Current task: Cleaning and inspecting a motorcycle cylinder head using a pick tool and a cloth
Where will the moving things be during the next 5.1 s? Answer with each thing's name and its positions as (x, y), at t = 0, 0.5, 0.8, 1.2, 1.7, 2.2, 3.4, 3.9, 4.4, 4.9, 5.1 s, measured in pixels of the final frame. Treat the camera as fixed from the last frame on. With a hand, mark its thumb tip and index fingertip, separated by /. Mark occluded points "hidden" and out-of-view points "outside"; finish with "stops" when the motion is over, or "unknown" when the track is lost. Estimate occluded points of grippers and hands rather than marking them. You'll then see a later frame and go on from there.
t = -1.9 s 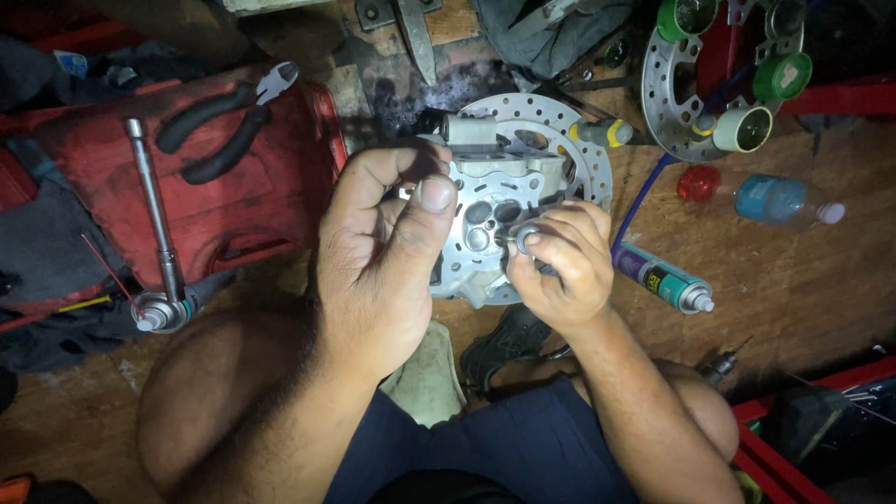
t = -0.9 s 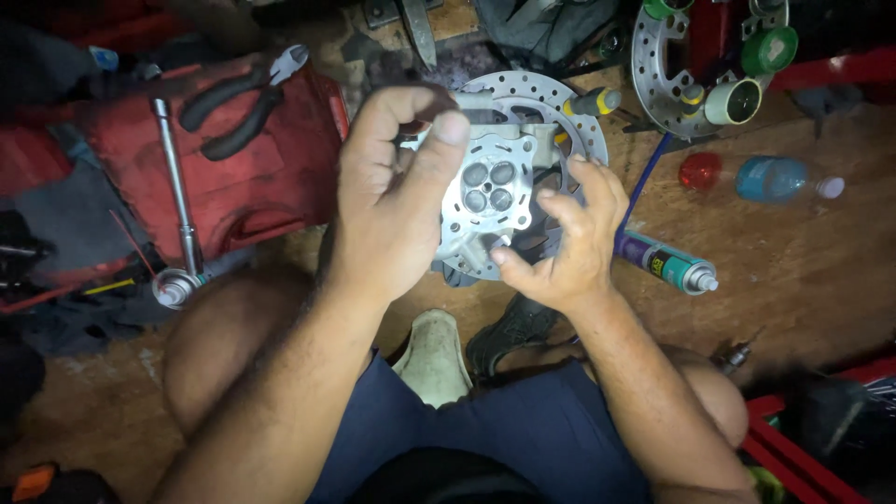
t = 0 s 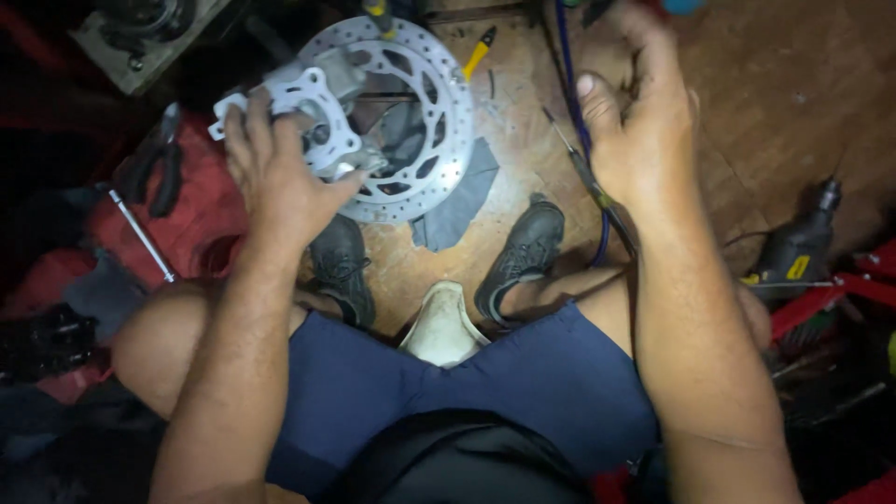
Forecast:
aluminium motorcycle cylinder head: (305, 123) (307, 118) (304, 121) (297, 122) (305, 215) (342, 225) (376, 238) (371, 227) stops
grey and yellow flex-shaft rotary tool handpiece: (588, 176) (588, 176) (564, 141) (564, 152) (665, 273) (570, 304) (566, 298) (568, 297) (560, 297) stops
left hand: (365, 172)/(305, 123) (358, 179)/(315, 142) (347, 183)/(320, 138) (302, 166)/(276, 134) (251, 255)/(255, 212) (274, 269)/(296, 218) (329, 268)/(346, 226) (318, 259)/(344, 219) (309, 256)/(326, 223) (314, 256)/(335, 223) (318, 258)/(340, 220)
right hand: (586, 83)/(617, 29) (666, 145)/(678, 125) (554, 161)/(567, 129) (558, 160)/(562, 141) (667, 276)/(658, 235) (444, 281)/(409, 261) (449, 279)/(431, 267) (445, 282)/(420, 262) (435, 281)/(407, 248) (430, 277)/(411, 259) (431, 273)/(415, 255)

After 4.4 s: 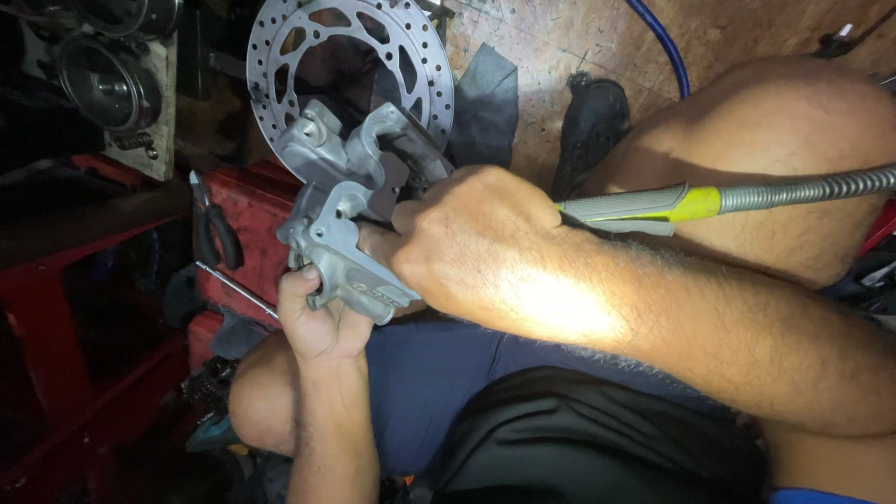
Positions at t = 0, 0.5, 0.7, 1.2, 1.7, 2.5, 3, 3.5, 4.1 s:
aluminium motorcycle cylinder head: (353, 214) (354, 213) (358, 215) (364, 216) (360, 214) (359, 200) (339, 128) (351, 105) (348, 113)
grey and yellow flex-shaft rotary tool handpiece: (588, 210) (581, 211) (582, 210) (574, 213) (571, 212) (609, 196) (478, 135) (484, 128) (477, 135)
left hand: (314, 271)/(321, 230) (317, 270)/(330, 226) (320, 270)/(331, 222) (323, 273)/(334, 223) (322, 270)/(326, 220) (330, 244)/(308, 226) (316, 175)/(274, 149) (322, 141)/(290, 110) (298, 130)/(256, 96)
right hand: (424, 253)/(381, 231) (419, 250)/(395, 239) (418, 246)/(395, 234) (416, 244)/(401, 241) (406, 246)/(401, 246) (448, 227)/(443, 236) (488, 157)/(483, 136) (483, 146)/(485, 126) (472, 154)/(467, 126)

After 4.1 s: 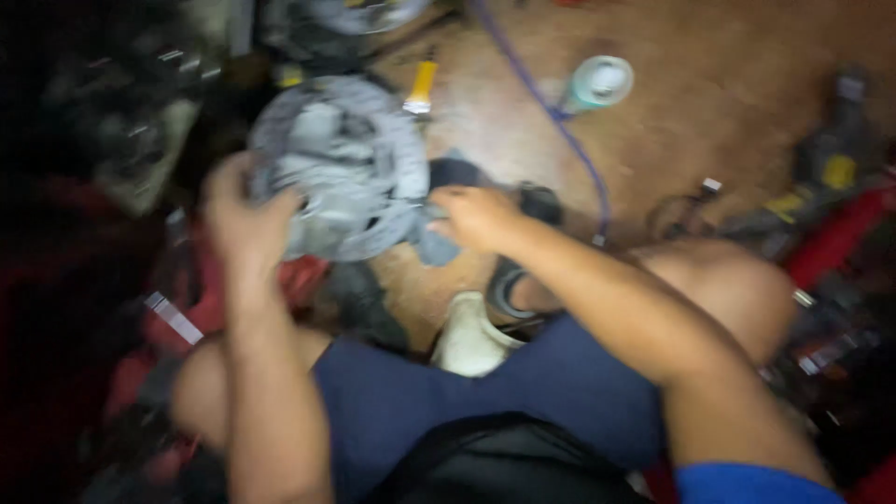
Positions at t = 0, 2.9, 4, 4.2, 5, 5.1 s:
aluminium motorcycle cylinder head: (336, 179) (325, 163) (325, 163) (322, 163) (326, 154) (326, 154)
grey and yellow flex-shaft rotary tool handpiece: (440, 211) (462, 212) (452, 213) (453, 214) (462, 216) (463, 215)
left hand: (295, 188)/(265, 157) (438, 207)/(440, 199) (326, 239)/(314, 218) (295, 216)/(257, 157) (294, 216)/(275, 161) (294, 215)/(274, 159)

